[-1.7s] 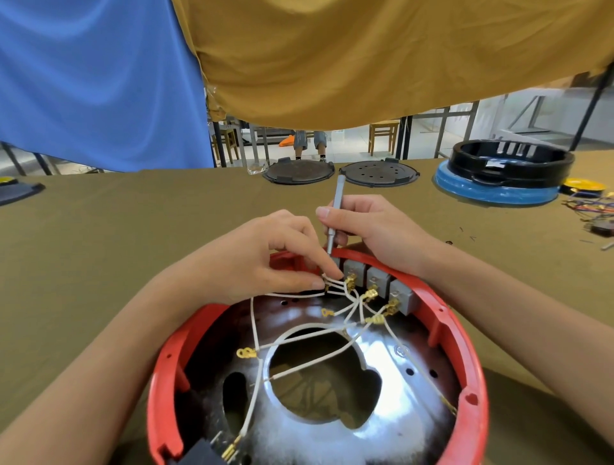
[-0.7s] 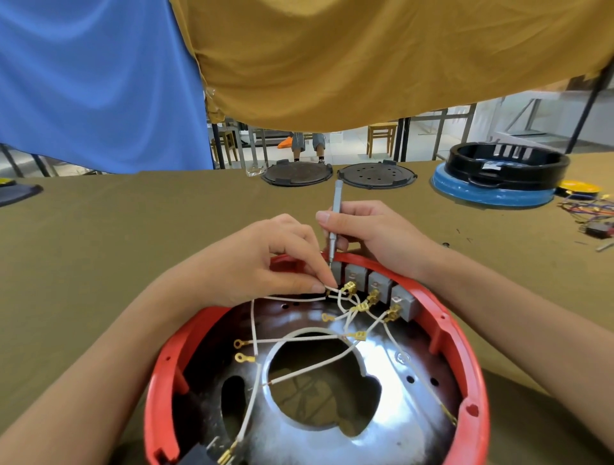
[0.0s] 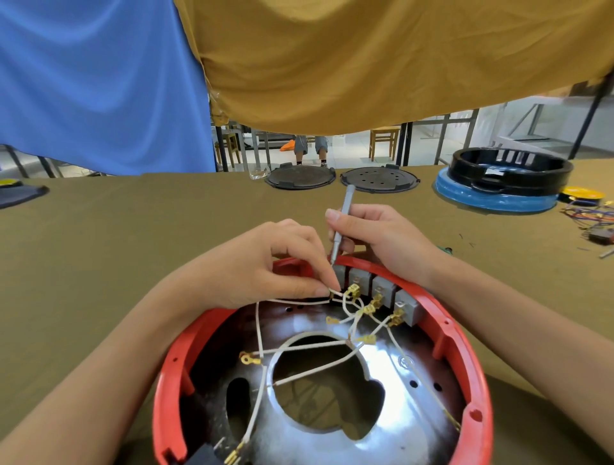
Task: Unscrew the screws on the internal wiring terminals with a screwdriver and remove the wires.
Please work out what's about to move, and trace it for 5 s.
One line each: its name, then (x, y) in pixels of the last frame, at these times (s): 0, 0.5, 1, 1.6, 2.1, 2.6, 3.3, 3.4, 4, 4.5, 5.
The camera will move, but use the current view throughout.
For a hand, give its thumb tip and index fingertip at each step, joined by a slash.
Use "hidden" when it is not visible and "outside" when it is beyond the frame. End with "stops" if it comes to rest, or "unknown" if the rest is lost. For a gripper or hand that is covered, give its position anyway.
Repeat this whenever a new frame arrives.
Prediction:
grey precision screwdriver: (342, 224) (388, 193) (391, 194) (419, 213) (409, 212) (370, 210) (353, 236) (353, 240) (351, 247) (348, 233) (346, 239)
round red appliance housing with metal plate: (323, 380) (323, 380) (323, 380) (309, 356) (320, 355) (326, 358) stops
long white wire with several brass terminals: (338, 342) (367, 249) (363, 230) (408, 252) (409, 261) (409, 261) hidden hidden hidden hidden hidden
left hand: (332, 292)/(341, 286) (316, 243)/(317, 239) (315, 235)/(316, 223) (298, 248)/(312, 242) (301, 247)/(312, 246) (291, 250)/(311, 250) (289, 253)/(310, 264) (291, 256)/(313, 266) (295, 266)/(325, 271) stops
right hand: (325, 211)/(329, 239) (370, 178)/(366, 199) (352, 209)/(364, 192) (399, 231)/(397, 219) (385, 205)/(382, 205) (373, 192)/(363, 209) (336, 228)/(339, 239) (335, 233)/(336, 243) (330, 246)/(331, 254) (332, 225)/(338, 240) (328, 228)/(335, 244)

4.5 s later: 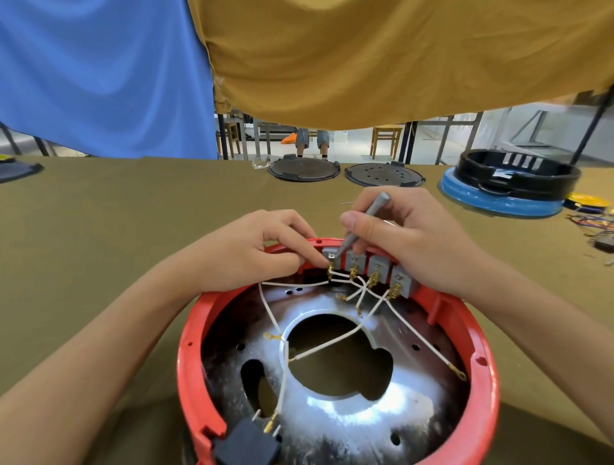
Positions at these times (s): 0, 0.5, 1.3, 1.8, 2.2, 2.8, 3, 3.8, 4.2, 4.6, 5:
left hand: (303, 261)/(334, 267) (303, 260)/(333, 266) (304, 260)/(334, 267) (304, 258)/(334, 265) (303, 260)/(334, 265) (303, 261)/(333, 267) (302, 261)/(333, 268) (320, 276)/(332, 270) (345, 283)/(329, 268) (348, 282)/(320, 250) (348, 282)/(318, 252)
right hand: (343, 216)/(348, 233) (340, 219)/(345, 237) (342, 213)/(347, 232) (335, 224)/(339, 241) (336, 222)/(343, 241) stops

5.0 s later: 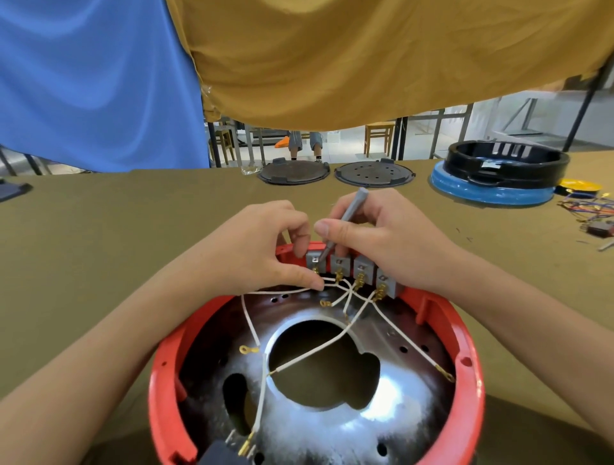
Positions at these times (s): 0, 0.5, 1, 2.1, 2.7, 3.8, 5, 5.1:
grey precision screwdriver: (342, 223) (343, 224) (343, 224) (342, 226) (344, 223) (345, 225) (358, 210) (360, 209)
left hand: (332, 286)/(301, 257) (331, 284)/(301, 256) (330, 284)/(301, 257) (330, 284)/(301, 259) (330, 284)/(302, 257) (329, 286)/(301, 259) (325, 286)/(326, 254) (319, 288)/(318, 255)
right hand: (314, 220)/(326, 241) (315, 215)/(329, 241) (317, 214)/(330, 242) (311, 224)/(323, 243) (314, 218)/(329, 243) (315, 213)/(334, 244) (334, 198)/(338, 214) (336, 202)/(342, 214)

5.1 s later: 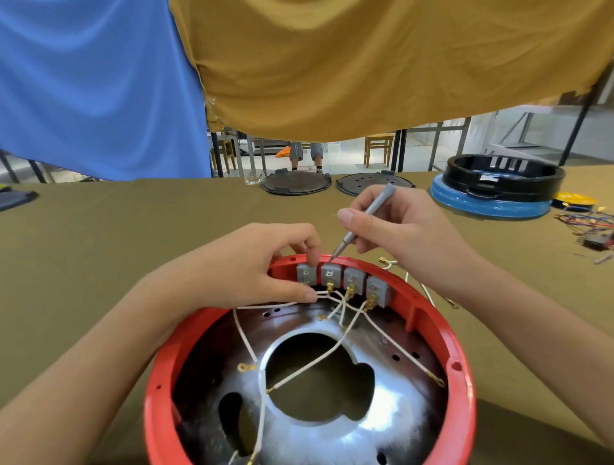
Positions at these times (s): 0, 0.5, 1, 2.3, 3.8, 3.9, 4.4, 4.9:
grey precision screwdriver: (363, 221) (355, 237) (352, 245) (341, 242) (337, 236) stops
round red appliance housing with metal plate: (311, 374) (325, 378) (329, 378) (318, 381) stops
left hand: (323, 298)/(322, 265) (313, 297)/(298, 270) (314, 304)/(307, 300) (327, 293)/(300, 297) (330, 299)/(311, 298) stops
right hand: (340, 214)/(346, 226) (334, 226)/(340, 244) (329, 236)/(332, 252) (318, 231)/(323, 254) (315, 219)/(321, 248) stops

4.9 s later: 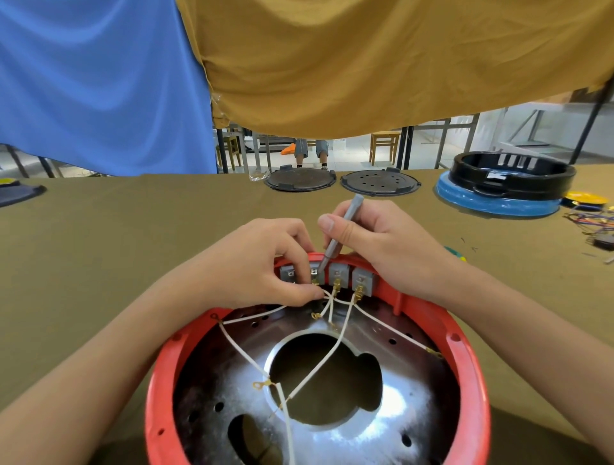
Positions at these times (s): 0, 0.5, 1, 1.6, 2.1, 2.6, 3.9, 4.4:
grey precision screwdriver: (342, 232) (339, 232) (341, 231) (340, 236) (358, 206) (342, 205) (354, 213) (365, 208)
short white wire with three brass terminals: (329, 299) (329, 300) (330, 299) (323, 280) (313, 232) (319, 222) (391, 260) (391, 260)
left hand: (331, 291)/(312, 295) (328, 294)/(306, 294) (327, 293)/(305, 295) (324, 293)/(305, 295) (322, 252)/(314, 270) (322, 234)/(320, 253) (304, 260)/(318, 263) (307, 275)/(320, 265)
right hand: (320, 215)/(327, 243) (319, 211)/(324, 242) (318, 218)/(326, 242) (317, 218)/(325, 249) (352, 189)/(337, 214) (324, 235)/(331, 220) (357, 223)/(359, 215) (353, 212)/(352, 213)

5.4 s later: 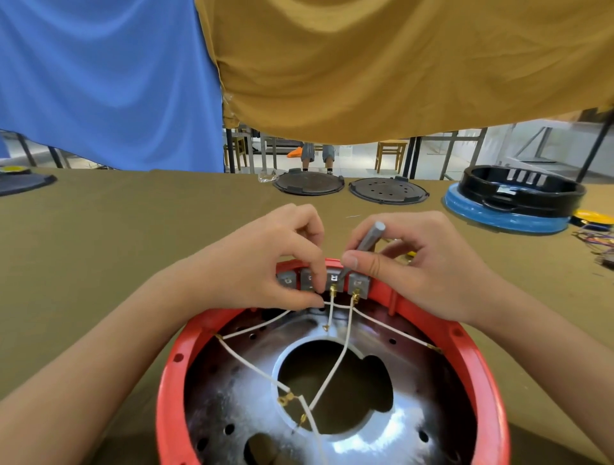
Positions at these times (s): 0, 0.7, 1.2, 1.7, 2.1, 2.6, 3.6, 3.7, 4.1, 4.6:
grey precision screwdriver: (362, 249) (359, 239) (358, 240) (360, 239) (368, 226) (373, 220) (392, 216) (404, 213) (408, 241) (387, 212)
round red appliance housing with metal plate: (333, 385) (325, 387) (327, 387) (327, 387) (327, 387) (327, 387) (323, 386) (320, 387) (318, 391) (324, 383)
short white wire with two brass terminals: (330, 311) (325, 315) (328, 322) (328, 331) (336, 275) (335, 249) (359, 234) (373, 230) hidden hidden
left hand: (324, 306)/(323, 294) (322, 323)/(337, 318) (334, 315)/(340, 304) (332, 320)/(341, 322) (330, 274)/(338, 271) (330, 255)/(335, 243) (309, 268)/(317, 257) (309, 270)/(317, 256) (307, 269)/(324, 261) (303, 263)/(318, 258)
right hand: (342, 254)/(343, 258) (340, 233)/(343, 247) (342, 234)/(345, 248) (342, 231)/(343, 246) (356, 217)/(350, 232) (342, 250)/(352, 230) (362, 236)/(369, 221) (376, 231)/(382, 217) (395, 261)/(396, 247) (374, 217)/(369, 216)

